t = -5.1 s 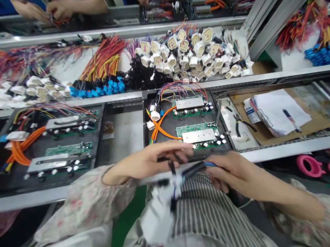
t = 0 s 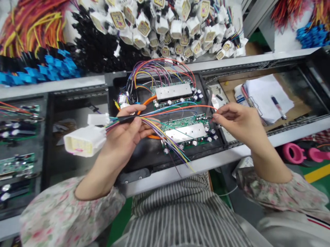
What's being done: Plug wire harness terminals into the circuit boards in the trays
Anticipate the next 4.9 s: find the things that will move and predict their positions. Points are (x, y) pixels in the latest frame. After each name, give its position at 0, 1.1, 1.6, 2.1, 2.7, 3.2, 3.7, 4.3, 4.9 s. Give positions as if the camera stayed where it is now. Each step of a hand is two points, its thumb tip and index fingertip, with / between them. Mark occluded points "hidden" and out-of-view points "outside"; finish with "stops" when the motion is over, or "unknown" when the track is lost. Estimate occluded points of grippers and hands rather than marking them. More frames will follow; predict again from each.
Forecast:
multicolored wire harness with large white connector: (126, 119) (126, 119) (129, 121) (126, 125) (133, 122) (135, 122) (130, 122) (135, 121) (129, 122)
left hand: (147, 114)/(144, 109) (140, 116)/(139, 111) (139, 118)/(141, 113) (140, 119)/(138, 121) (143, 119)/(144, 115) (143, 119)/(144, 116) (141, 119)/(142, 116) (141, 121)/(142, 116) (139, 118)/(140, 115)
right hand: (215, 115)/(217, 118) (169, 123)/(170, 126) (166, 123)/(168, 125) (185, 129)/(187, 131) (197, 114)/(198, 116) (198, 116)/(198, 118) (170, 124)/(170, 129) (167, 121)/(168, 124) (161, 124)/(161, 127)

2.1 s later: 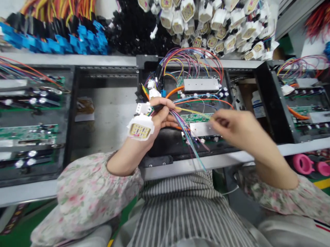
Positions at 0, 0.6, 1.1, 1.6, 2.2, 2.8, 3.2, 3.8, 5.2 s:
multicolored wire harness with large white connector: (157, 109) (161, 108) (162, 108) (162, 107) (164, 108) (160, 107) (160, 107) (162, 106) (159, 105)
left hand: (175, 105)/(172, 108) (177, 106)/(177, 102) (178, 106)/(176, 103) (177, 105)/(175, 103) (173, 108)/(174, 103) (175, 105)/(173, 101) (174, 105)/(174, 101) stops
right hand: (211, 123)/(212, 125) (222, 111)/(223, 113) (222, 113)/(222, 115) (199, 115)/(197, 120) (193, 113)/(194, 116) (187, 115)/(187, 117) (183, 118)/(189, 119) (203, 113)/(206, 114) (214, 112)/(211, 115)

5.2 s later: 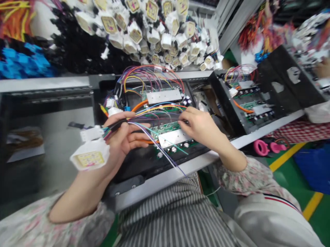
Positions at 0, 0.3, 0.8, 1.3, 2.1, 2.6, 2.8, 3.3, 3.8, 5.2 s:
multicolored wire harness with large white connector: (118, 126) (117, 125) (118, 127) (118, 126) (117, 126) (116, 125) (117, 125) (116, 125) (127, 129) hidden
left hand: (132, 121)/(134, 117) (132, 121)/(134, 117) (131, 121)/(135, 117) (132, 120)/(135, 117) (130, 119)/(132, 117) (130, 118)/(130, 116) (129, 118)/(132, 117) (128, 119)/(132, 117) (135, 127)/(137, 116) unknown
right hand: (180, 120)/(179, 124) (186, 117)/(185, 119) (182, 120)/(182, 120) (177, 125)/(183, 127) (173, 122)/(175, 125) (174, 124)/(174, 126) (172, 123)/(172, 125) (171, 125)/(171, 130) (179, 119)/(181, 123) (213, 54)/(214, 53)

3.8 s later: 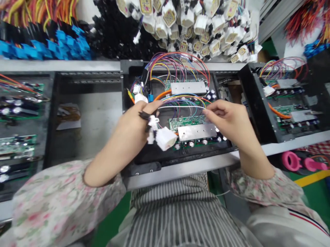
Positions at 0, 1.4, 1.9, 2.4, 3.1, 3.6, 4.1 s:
multicolored wire harness with large white connector: (151, 115) hidden (116, 127) stops
black-sleeved wire harness with small white connector: hidden hidden (258, 36) hidden (39, 115) (76, 113) (67, 111)
right hand: (203, 113)/(204, 118) (255, 41)/(256, 41) (263, 37)/(267, 37) unknown

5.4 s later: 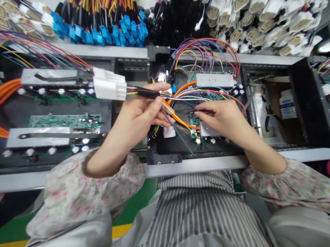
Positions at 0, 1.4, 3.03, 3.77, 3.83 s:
black-sleeved wire harness with small white connector: (148, 93) (153, 94) (165, 103) (162, 101) (166, 108)
left hand: (168, 98)/(169, 89) (171, 95)/(172, 92) (172, 101)/(178, 95) (166, 103)/(174, 95) (166, 106)/(174, 96)
right hand: (196, 113)/(192, 114) (197, 115)/(197, 119) (195, 115)/(195, 117) (192, 127)/(195, 132) (195, 123)/(195, 129)

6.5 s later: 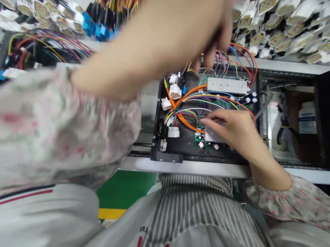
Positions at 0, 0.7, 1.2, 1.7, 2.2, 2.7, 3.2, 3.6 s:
pink and blue wire harness with black connectors: (210, 43) (185, 104) (184, 103) (176, 104) (177, 100) (175, 102) (172, 107) (170, 106)
left hand: outside/(229, 31) (210, 116)/(216, 122) (206, 111)/(205, 109) (198, 106)/(200, 102) (197, 100)/(197, 100) (194, 103)/(196, 104) (188, 103)/(194, 96) (188, 103)/(194, 95)
right hand: (203, 121)/(206, 126) (215, 148)/(208, 142) (238, 119)/(236, 122) (222, 117)/(217, 120) (220, 133)/(218, 137) (225, 128)/(213, 121) (228, 122)/(225, 124) (227, 121)/(224, 124)

